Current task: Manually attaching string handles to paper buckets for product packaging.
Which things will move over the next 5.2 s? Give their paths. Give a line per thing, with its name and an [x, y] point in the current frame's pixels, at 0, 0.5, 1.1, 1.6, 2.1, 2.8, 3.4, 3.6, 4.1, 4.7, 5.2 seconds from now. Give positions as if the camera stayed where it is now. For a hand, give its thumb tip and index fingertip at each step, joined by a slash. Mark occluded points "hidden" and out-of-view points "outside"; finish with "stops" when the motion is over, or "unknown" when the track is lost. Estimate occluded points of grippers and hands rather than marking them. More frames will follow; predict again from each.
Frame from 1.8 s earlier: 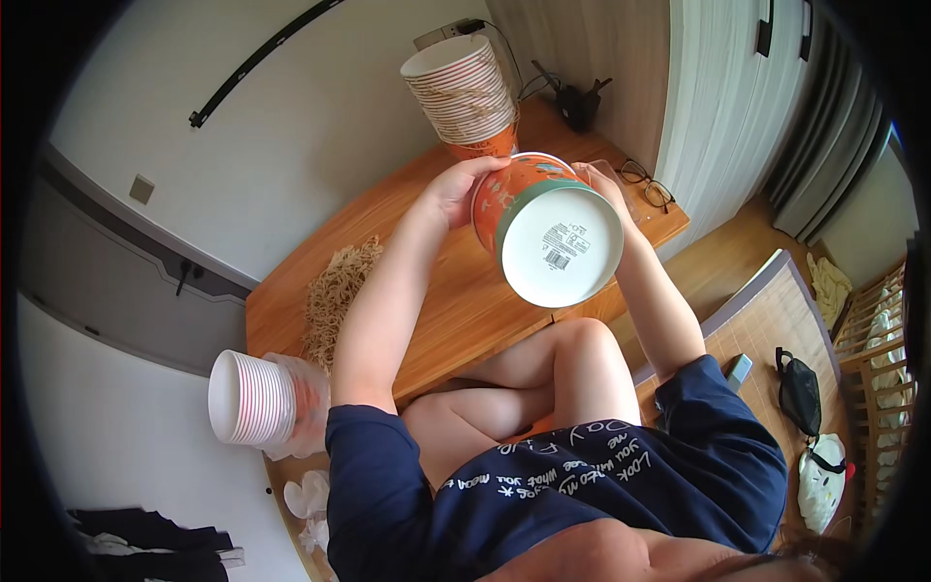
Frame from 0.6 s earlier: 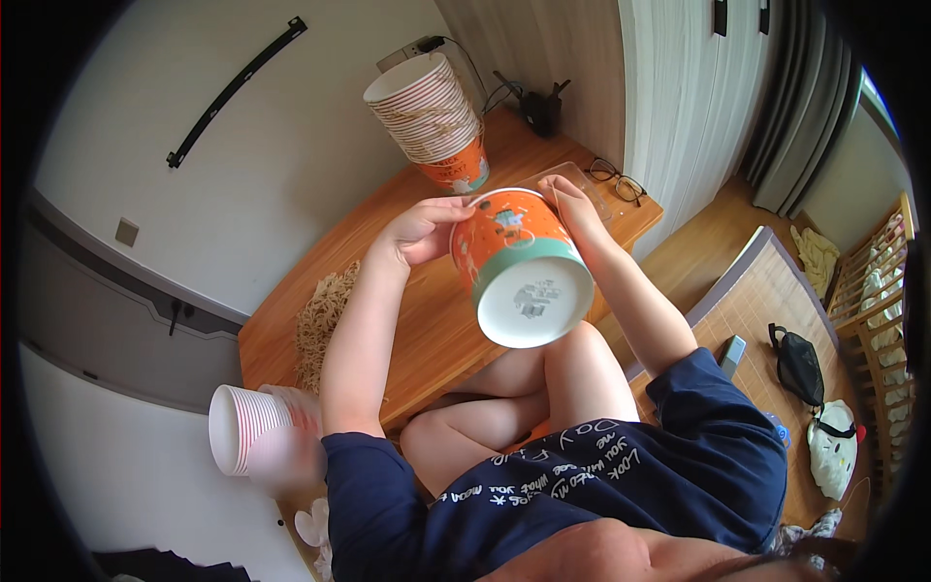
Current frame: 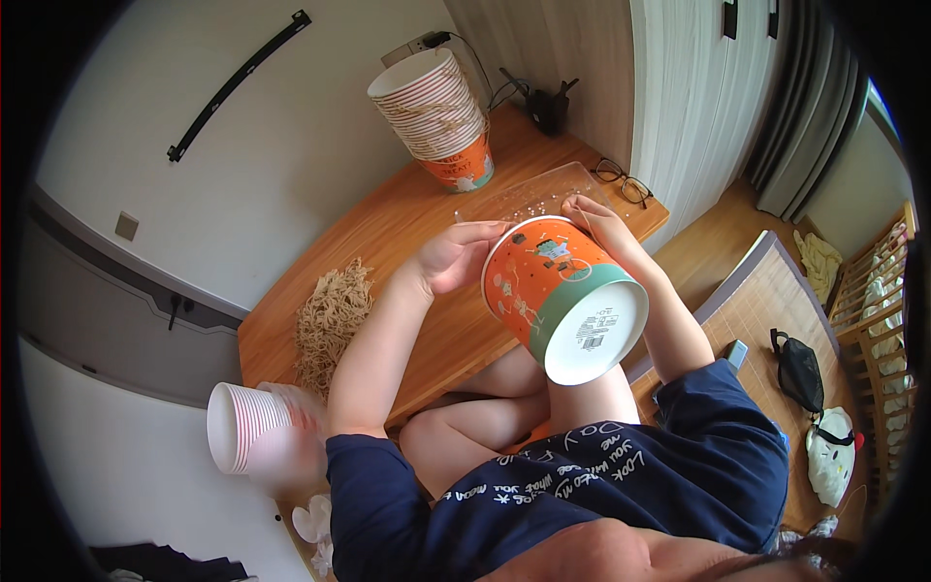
orange paper bucket with green base: [561, 295] [565, 312] [638, 345] [655, 312] [656, 301] [626, 267] [655, 282] [665, 329] [548, 368] [399, 334] [396, 327]
piece of jute string: [585, 221] [586, 231] [633, 254] [627, 221] [620, 225] [578, 191] [612, 208] [669, 256] [609, 352] [530, 417] [508, 405]
left hand: [500, 224]/[532, 232] [495, 245]/[518, 247] [496, 228]/[494, 220] [475, 241]/[460, 225] [475, 290]/[454, 274] [483, 296]/[476, 288] [487, 296]/[484, 291] [499, 304]/[495, 298] [546, 418]/[481, 325] [439, 365]/[357, 361] [492, 394]/[522, 385]
right hand: [568, 205]/[567, 215] [569, 217]/[569, 226] [632, 242]/[634, 249] [645, 249]/[635, 220] [646, 248]/[630, 213] [588, 190]/[582, 187] [618, 201]/[617, 203] [650, 246]/[648, 246] [589, 326]/[582, 317] [537, 405]/[542, 390] [509, 394]/[491, 387]

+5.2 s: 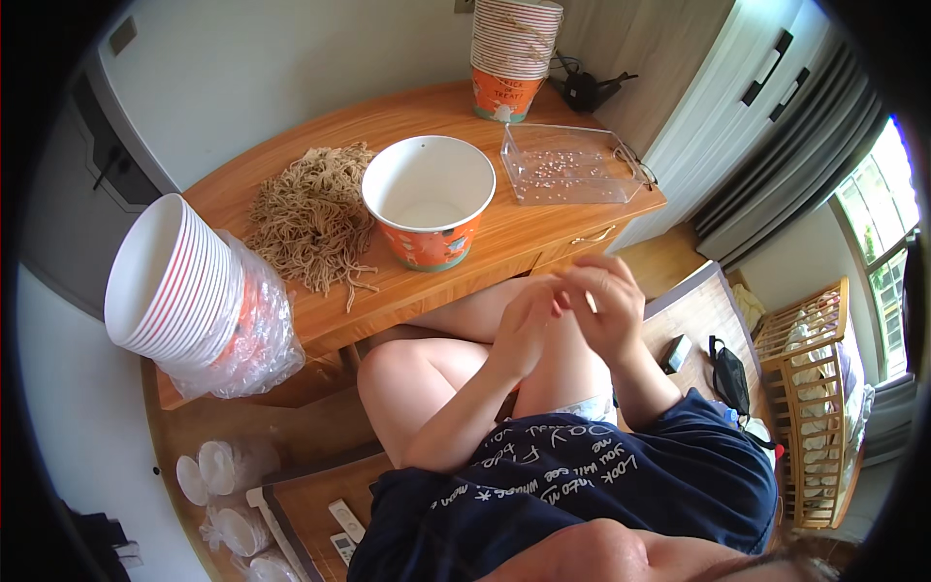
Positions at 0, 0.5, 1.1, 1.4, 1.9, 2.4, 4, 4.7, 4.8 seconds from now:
piece of jute string: [561, 301] [516, 303] [513, 292] [497, 330] [500, 277] [490, 261] [440, 241] [437, 239] [432, 225]
left hand: [546, 286]/[564, 291] [492, 249]/[503, 271] [501, 228]/[507, 242] [481, 253]/[493, 266] [493, 272]/[510, 286] [489, 271]/[493, 274] [450, 257]/[446, 263] [452, 253]/[443, 254] [455, 257]/[439, 255]
right hand: [569, 287]/[563, 269] [530, 346]/[523, 341] [518, 347]/[515, 338] [515, 351]/[511, 331] [509, 282]/[515, 249] [494, 261]/[477, 235] [445, 203]/[418, 191] [437, 211]/[409, 203] [436, 183]/[415, 163]

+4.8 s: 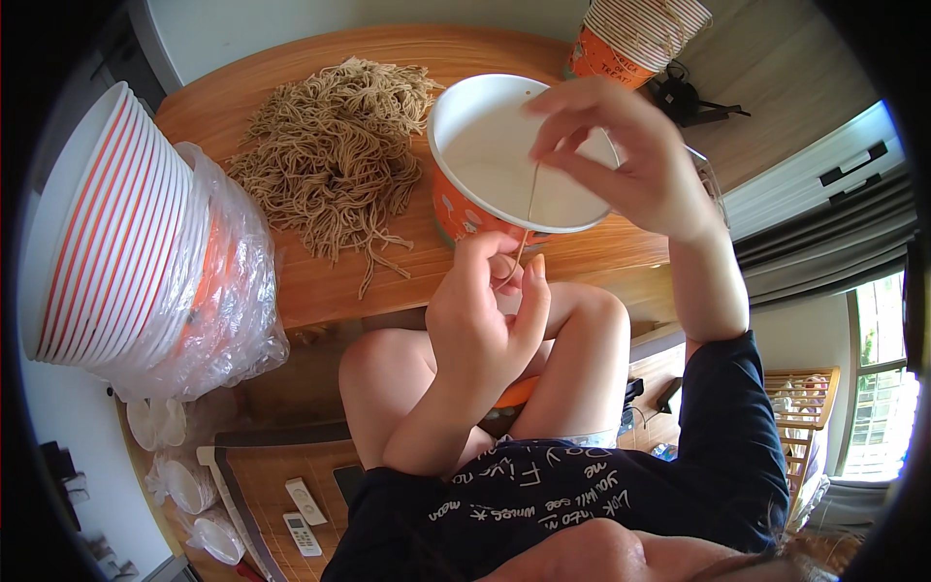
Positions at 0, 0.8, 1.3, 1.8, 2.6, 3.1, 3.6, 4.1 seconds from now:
piece of jute string: [528, 215] [529, 255] [528, 255] [530, 255] [517, 249] [536, 282] [528, 271] [530, 268]
left hand: [537, 264]/[517, 255] [527, 280]/[542, 300] [526, 286]/[538, 302] [527, 288]/[540, 302] [520, 285]/[533, 289] [526, 297]/[533, 277] [523, 299]/[524, 274] [526, 302]/[526, 281]
right hand: [560, 158]/[544, 118] [557, 319]/[595, 296] [562, 283]/[600, 261] [579, 289]/[622, 263] [535, 325]/[600, 256] [547, 344]/[599, 279] [518, 355]/[572, 310] [548, 311]/[603, 299]

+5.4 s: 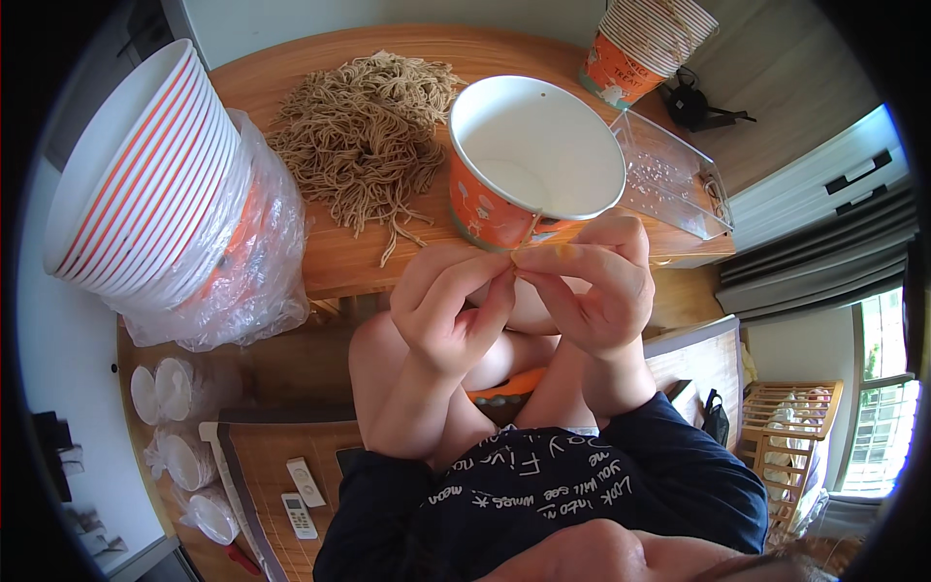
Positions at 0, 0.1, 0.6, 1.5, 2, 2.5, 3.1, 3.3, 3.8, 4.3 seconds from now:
right hand: [521, 272]/[529, 248] [515, 277]/[528, 246] [508, 279]/[541, 258] [521, 258]/[586, 263] [525, 254]/[599, 260] [529, 260]/[595, 268] [527, 261]/[599, 270] [531, 258]/[600, 271] [531, 257]/[597, 270] [524, 264]/[556, 253]

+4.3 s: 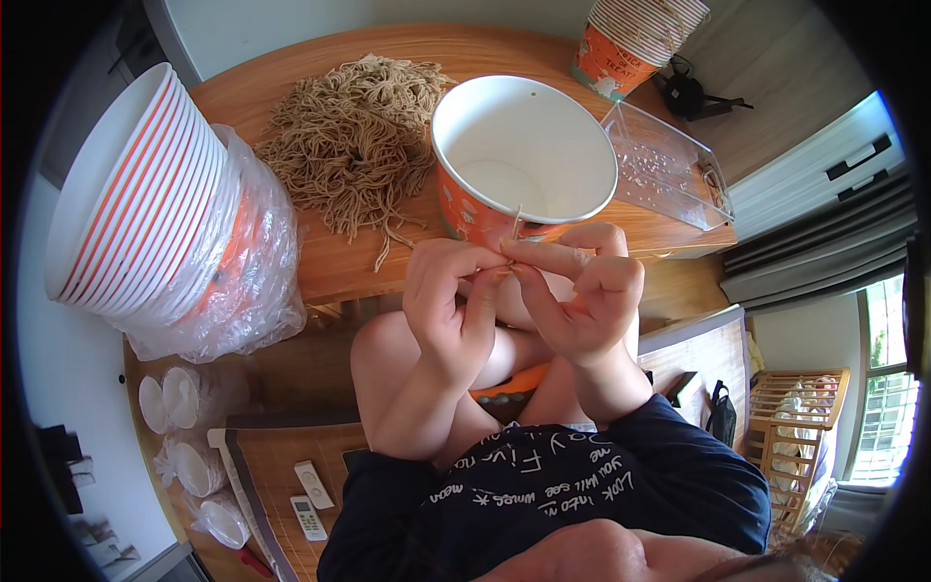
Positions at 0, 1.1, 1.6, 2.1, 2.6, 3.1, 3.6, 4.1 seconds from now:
piece of jute string: [514, 237] [521, 239] [519, 239] [516, 245] [520, 247] [520, 249] [519, 254] [524, 255]
right hand: [515, 264]/[545, 253] [534, 259]/[591, 277] [525, 273]/[591, 275] [530, 265]/[594, 275] [526, 271]/[592, 267] [532, 261]/[581, 272] [540, 269]/[593, 267] [535, 270]/[587, 272]

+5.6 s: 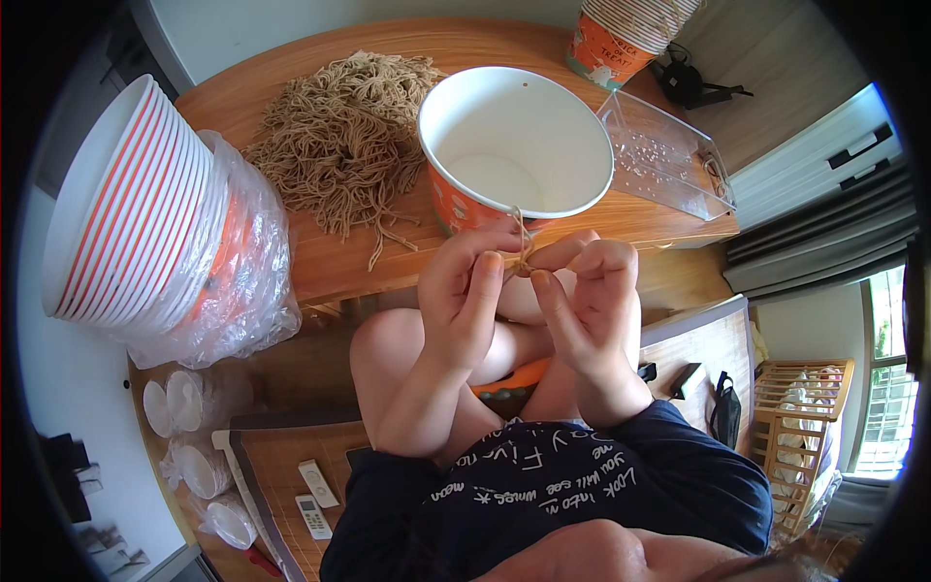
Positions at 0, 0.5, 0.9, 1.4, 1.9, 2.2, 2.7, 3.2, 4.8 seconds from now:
piece of jute string: [521, 253] [527, 255] [531, 254] [537, 258] [538, 265] [537, 266] [542, 265] [535, 270] [550, 286]
left hand: [498, 255]/[514, 246] [515, 260]/[530, 250] [527, 282]/[533, 259] [542, 287]/[540, 272] [542, 299]/[546, 283] [540, 299]/[544, 287] [541, 288]/[553, 275] [536, 287]/[545, 280] [538, 295]/[549, 295]
right hand: [535, 276]/[573, 262] [541, 280]/[569, 266] [548, 284]/[580, 270] [553, 283]/[587, 272] [557, 291]/[589, 281] [555, 295]/[589, 286] [553, 299]/[582, 292] [547, 310]/[584, 296] [554, 362]/[595, 320]

